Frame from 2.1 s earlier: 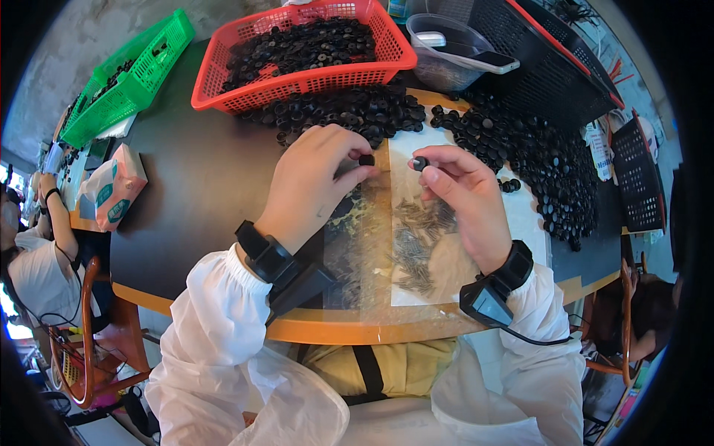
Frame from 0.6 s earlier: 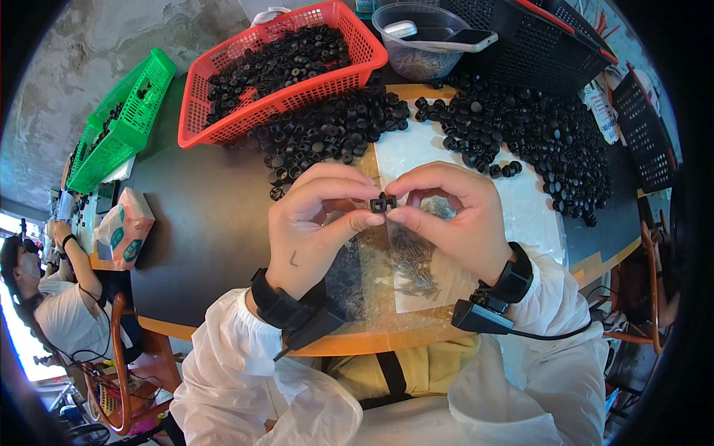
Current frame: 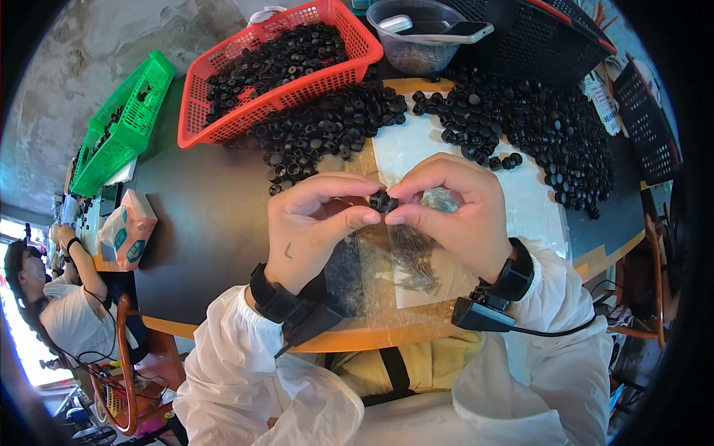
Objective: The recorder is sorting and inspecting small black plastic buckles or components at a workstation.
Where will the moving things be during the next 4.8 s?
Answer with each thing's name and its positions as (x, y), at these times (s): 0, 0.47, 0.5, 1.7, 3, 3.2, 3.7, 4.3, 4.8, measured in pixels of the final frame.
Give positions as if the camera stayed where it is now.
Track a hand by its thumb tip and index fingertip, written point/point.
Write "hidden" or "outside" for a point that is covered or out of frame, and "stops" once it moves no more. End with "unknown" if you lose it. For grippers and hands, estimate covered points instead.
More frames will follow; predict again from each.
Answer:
black plastic cap: (378, 202) (374, 200) (374, 201) (398, 230) hidden hidden hidden hidden hidden
black plastic wheel piece: (389, 203) (386, 201) (386, 202) (402, 230) hidden hidden hidden hidden hidden
left hand: (372, 219)/(372, 185) (369, 215)/(368, 186) (369, 215)/(367, 185) (383, 228)/(392, 225) (355, 208)/(370, 209) (357, 213)/(372, 214) (355, 215)/(372, 217) (346, 193)/(357, 188) (368, 208)/(378, 195)
right hand: (391, 219)/(395, 192) (394, 217)/(387, 191) (393, 216)/(386, 190) (398, 241)/(377, 219) (434, 124)/(431, 105) (446, 126)/(443, 110) (474, 128)/(471, 114) (476, 129)/(475, 110) (403, 110)/(394, 95)

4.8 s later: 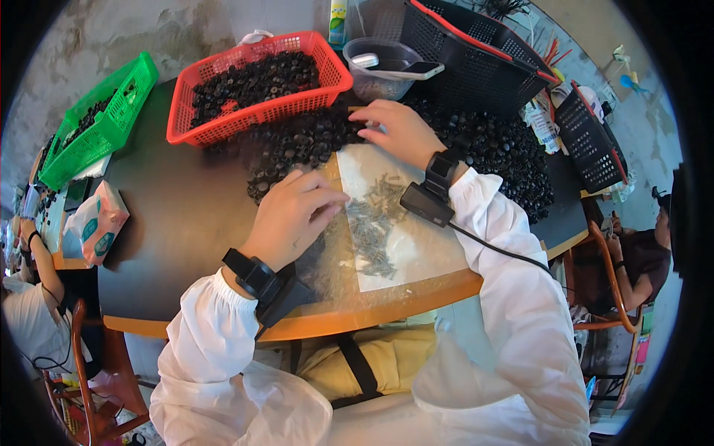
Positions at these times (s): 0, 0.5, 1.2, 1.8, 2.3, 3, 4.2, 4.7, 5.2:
black plastic wheel piece: hidden (366, 129) (362, 186) (353, 197) (357, 199) (368, 171) (364, 181) stops
pile of black plastic caps: (296, 143) (296, 143) (296, 143) (296, 143) (296, 143) (296, 143) (293, 147) (312, 143) (314, 136)
left hand: (333, 211)/(343, 200) (338, 214)/(346, 202) (332, 194)/(336, 179) (340, 203)/(341, 186) (340, 208)/(346, 192) (307, 169)/(302, 147) (275, 215)/(242, 126) (315, 213)/(274, 126) (322, 195)/(321, 176)
right hand: (364, 133)/(358, 121) (375, 135)/(365, 119) (368, 195)/(359, 180) (359, 204)/(353, 189) (360, 204)/(351, 189) (374, 176)/(367, 166) (369, 190)/(364, 176) (365, 194)/(359, 181) (370, 197)/(366, 181)

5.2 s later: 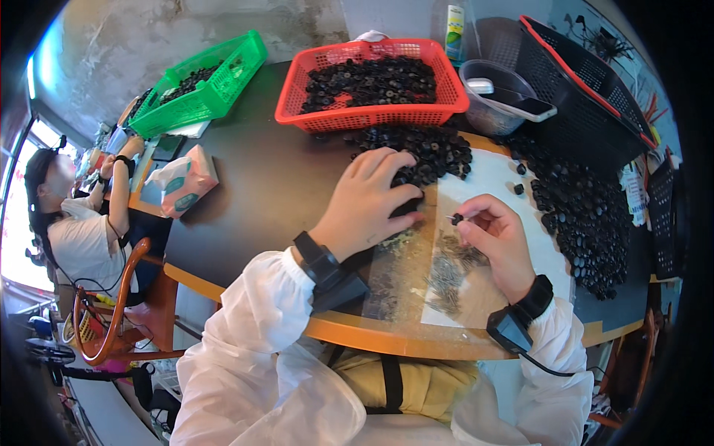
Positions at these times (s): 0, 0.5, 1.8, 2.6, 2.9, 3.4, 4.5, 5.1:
black plastic wheel piece: (457, 219) (455, 217) (447, 219) (442, 230) (444, 232) (441, 245) (519, 187) hidden
black plastic cap: hidden hidden (421, 215) (430, 228) (433, 231) (433, 243) (513, 179) hidden
pile of black plastic caps: (418, 155) (413, 153) (404, 159) stops
left hand: (413, 214)/(416, 196) (415, 225)/(418, 203) (418, 226)/(419, 199) (425, 242)/(428, 215) (427, 245)/(431, 215) (423, 244)/(440, 225) (426, 283)/(441, 254) (419, 277)/(424, 263)
right hand: (458, 231)/(458, 213) (457, 227)/(457, 211) (450, 230)/(449, 207) (441, 243)/(443, 224) (443, 245)/(447, 219) (439, 255)/(440, 225) (509, 196)/(509, 176) (469, 190)/(470, 175)

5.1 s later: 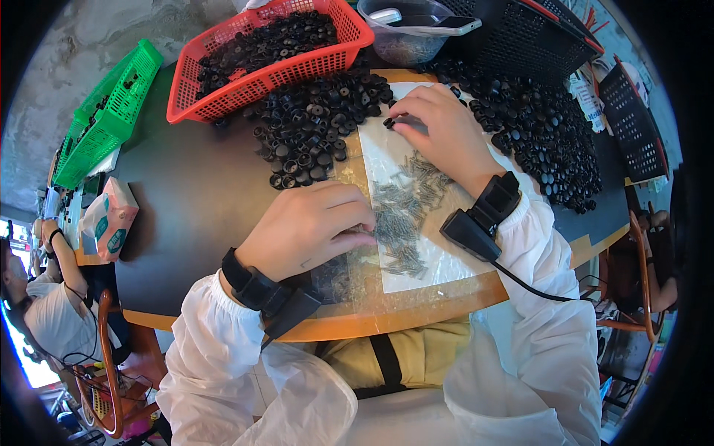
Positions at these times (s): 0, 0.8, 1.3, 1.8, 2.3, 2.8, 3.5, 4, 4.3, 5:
black plastic wheel piece: (389, 123) (376, 138) (367, 149) (372, 143) (378, 155) (378, 177) (383, 172) (382, 175) (381, 183) (395, 151)
left hand: (369, 243)/(369, 226) (371, 238)/(376, 228) (372, 245)/(381, 236) (372, 245)/(377, 234) (373, 241)/(375, 228) (352, 190)/(351, 176) (357, 181)/(365, 160) (360, 192)/(361, 181) (363, 199)/(359, 174) (310, 169)/(295, 153)
right hand: (401, 130)/(397, 114) (386, 143)/(385, 130) (379, 157)/(375, 140) (377, 153)/(373, 135) (382, 166)/(375, 141) (379, 191)/(371, 167) (381, 180)/(374, 163) (382, 194)/(379, 165) (381, 198)/(376, 173) (399, 151)/(394, 140)

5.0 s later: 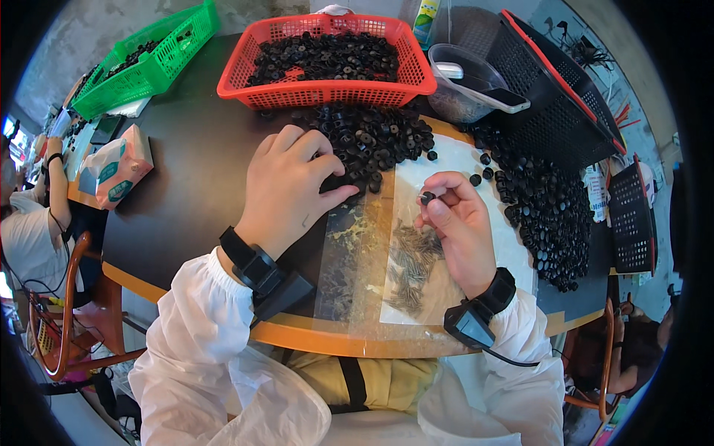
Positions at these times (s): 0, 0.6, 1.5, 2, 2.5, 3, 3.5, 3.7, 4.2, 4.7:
black plastic wheel piece: (427, 198) (411, 214) (411, 217) (411, 223) (410, 222) (412, 230) (407, 231) (406, 231) (410, 238) hidden
black plastic cap: hidden (394, 215) (399, 217) (401, 222) (398, 220) (402, 228) (399, 230) (398, 229) (404, 239) hidden
left hand: (341, 189)/(334, 169) (391, 230)/(402, 196) (393, 232)/(400, 201) (394, 237)/(397, 208) (394, 237)/(392, 206) (393, 244)/(395, 214) (389, 236)/(405, 212) (384, 231)/(403, 214) (395, 250)/(411, 222) (385, 312)/(391, 292)
right hand: (431, 200)/(428, 188) (405, 229)/(413, 205) (402, 232)/(414, 207) (402, 241)/(414, 217) (407, 236)/(408, 209) (411, 231)/(407, 201) (403, 238)/(383, 217) (402, 240)/(381, 222) (407, 246)/(396, 225) (463, 171)/(461, 149)

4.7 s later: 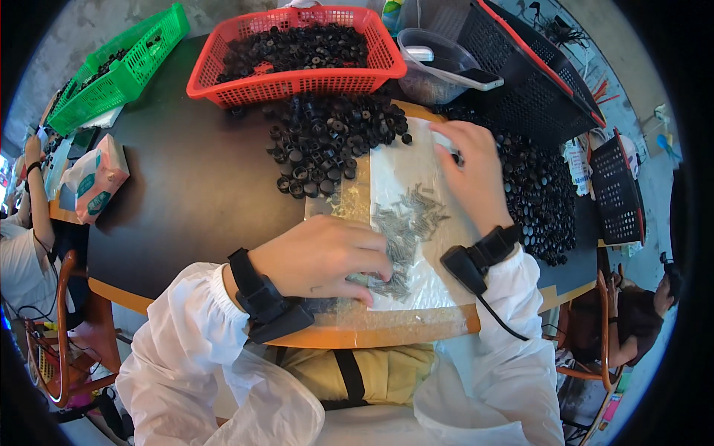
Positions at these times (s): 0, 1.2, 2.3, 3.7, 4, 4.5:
black plastic wheel piece: (406, 138) (399, 191) (383, 210) (376, 200) (378, 204) (380, 205)
left hand: (374, 300)/(378, 278) (359, 198)/(365, 174) (362, 218)/(358, 201) (356, 219)/(363, 187) (353, 217)/(369, 183) (361, 224)/(371, 179)
right hand: (442, 150)/(438, 128) (393, 204)/(397, 180) (384, 222)/(371, 198) (379, 216)/(378, 191) (378, 220)/(381, 193) (377, 221)/(382, 196)

